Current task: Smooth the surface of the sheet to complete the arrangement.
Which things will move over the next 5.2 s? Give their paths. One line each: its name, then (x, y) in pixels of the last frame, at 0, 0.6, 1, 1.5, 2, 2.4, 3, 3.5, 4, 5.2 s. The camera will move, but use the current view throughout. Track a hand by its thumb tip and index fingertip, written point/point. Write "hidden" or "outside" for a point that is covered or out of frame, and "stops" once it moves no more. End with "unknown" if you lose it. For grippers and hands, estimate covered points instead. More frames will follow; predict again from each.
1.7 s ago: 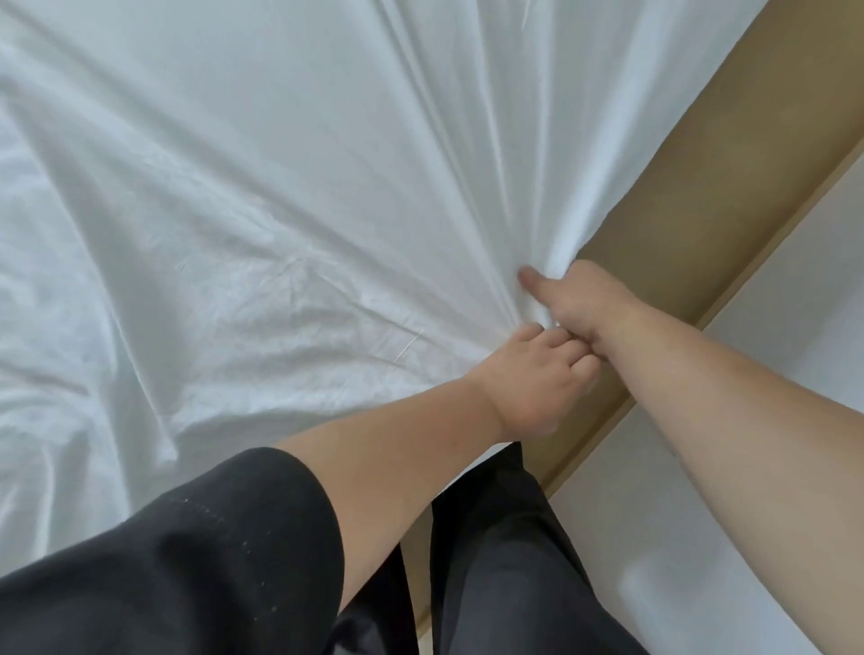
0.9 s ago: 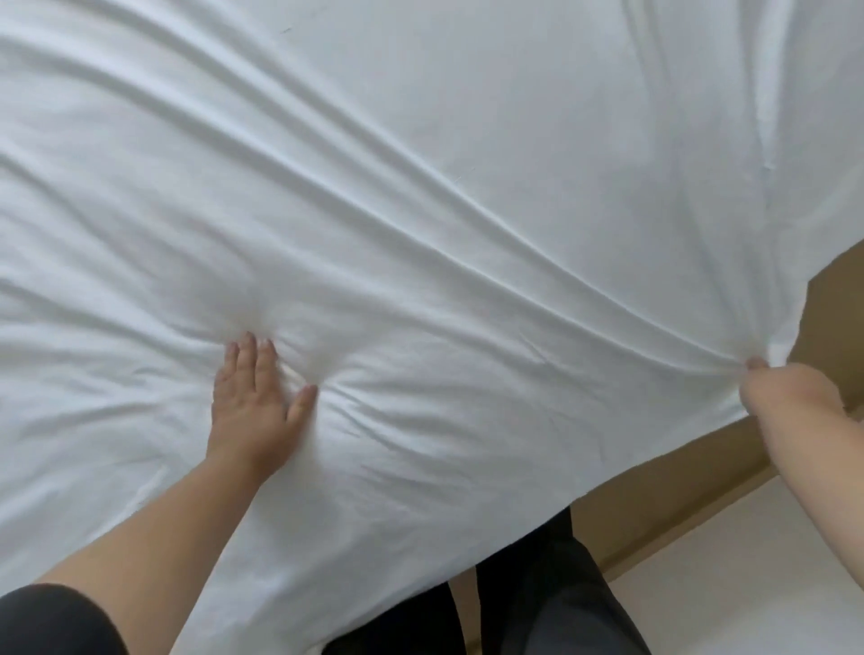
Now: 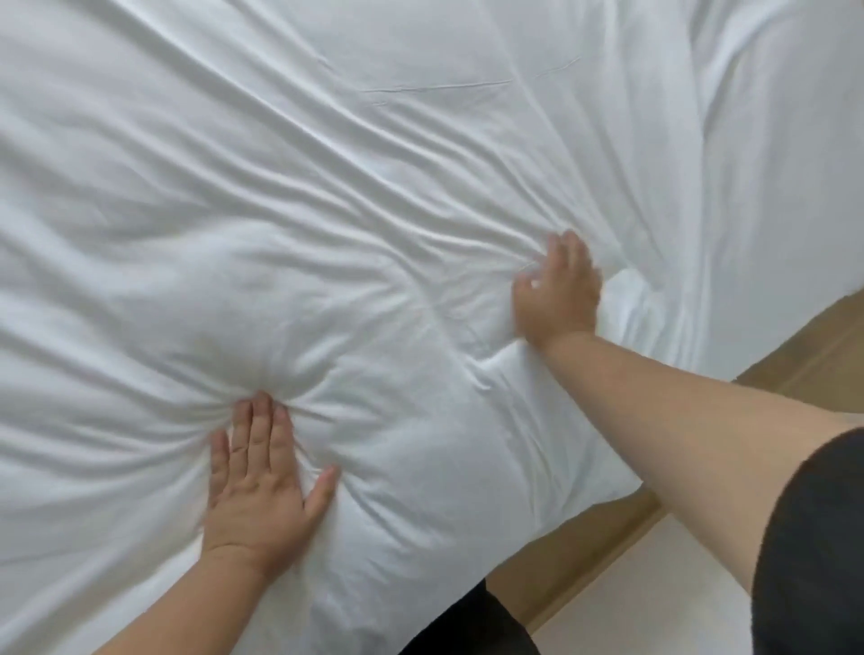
white bed sheet: (391, 257) (606, 176) (691, 123) (651, 111) (733, 59) (726, 119) (767, 83) (744, 143) (787, 140) (705, 193)
left hand: (334, 454)/(275, 413) (558, 264)/(518, 225) (706, 256)/(674, 212) (692, 255)/(655, 224) (763, 219)/(698, 208) (832, 242)/(784, 200) (763, 210)/(714, 213) (723, 244)/(682, 229) (808, 256)/(770, 218) (727, 299)/(693, 257)
right hand: (530, 276)/(559, 241) (573, 189)/(591, 160) (754, 208)/(772, 196) (675, 146)/(683, 124) (701, 110)/(684, 80) outside (721, 153)/(713, 113) (819, 205)/(804, 221) (857, 276)/(863, 274) (854, 286)/outside

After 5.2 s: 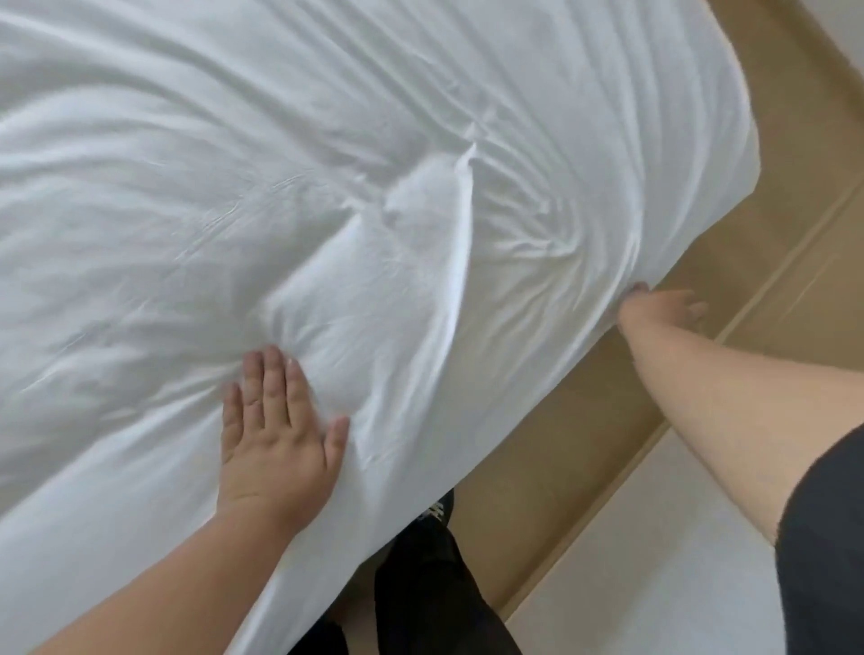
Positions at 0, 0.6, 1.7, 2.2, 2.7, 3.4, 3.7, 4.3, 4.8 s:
white bed sheet: (324, 230) (325, 253) (311, 290) (182, 261) (348, 131) (396, 13) (385, 31) (421, 9) (441, 7)
left hand: (337, 411)/(279, 355) (315, 441)/(272, 371) (302, 459)/(274, 388) (228, 468)/(219, 409) (212, 345)/(153, 325) (364, 109)/(295, 79) (365, 117)/(297, 91) (456, 21)/(383, 8) (669, 22)/(617, 8)
right hand: (643, 281)/(697, 300) (548, 429)/(568, 423) (534, 412)/(534, 428) (183, 415)/(169, 375) (676, 212)/(692, 203) (648, 104)/(644, 96) (594, 31)/(612, 10) outside (675, 26)/(667, 47)

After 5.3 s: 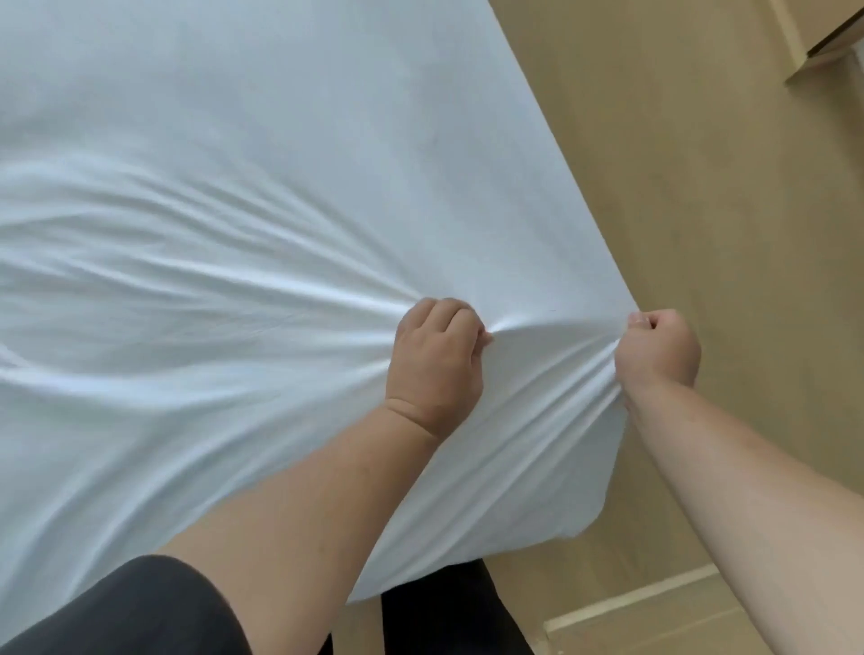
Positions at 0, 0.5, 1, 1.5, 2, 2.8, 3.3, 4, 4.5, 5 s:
white bed sheet: (270, 257) (194, 303) (145, 319) (14, 199) (196, 78) outside outside outside outside (188, 248)
left hand: (467, 333)/(467, 340) (370, 425)/(363, 381) (274, 449)/(225, 418) (4, 369)/outside (285, 149)/(231, 156) (299, 64)/(267, 106) outside outside outside (569, 396)/(584, 445)
right hand: (642, 315)/(635, 329) (528, 296)/(545, 270) (464, 201)/(490, 170) outside (532, 30)/(549, 13) outside outside outside outside (346, 170)/(319, 210)

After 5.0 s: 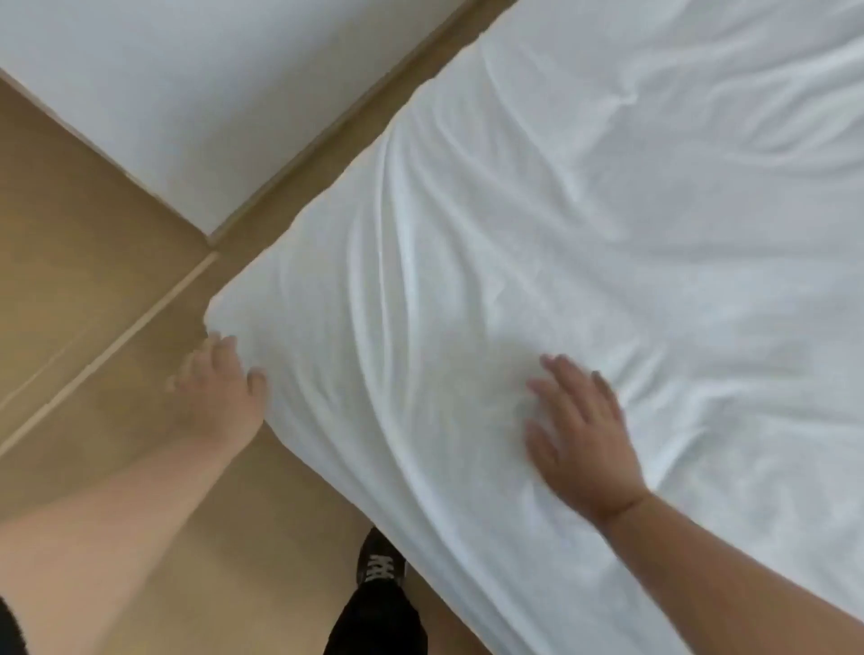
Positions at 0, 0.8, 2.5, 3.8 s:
white bed sheet: (594, 284) (382, 285) (387, 330) (513, 250)
left hand: (254, 374)/(227, 346) (225, 314)/(246, 314) (264, 407)/(277, 404) (427, 290)/(422, 259)
right hand: (536, 426)/(537, 386) (310, 268)/(314, 241) (309, 285)/(325, 245) (453, 292)/(454, 258)

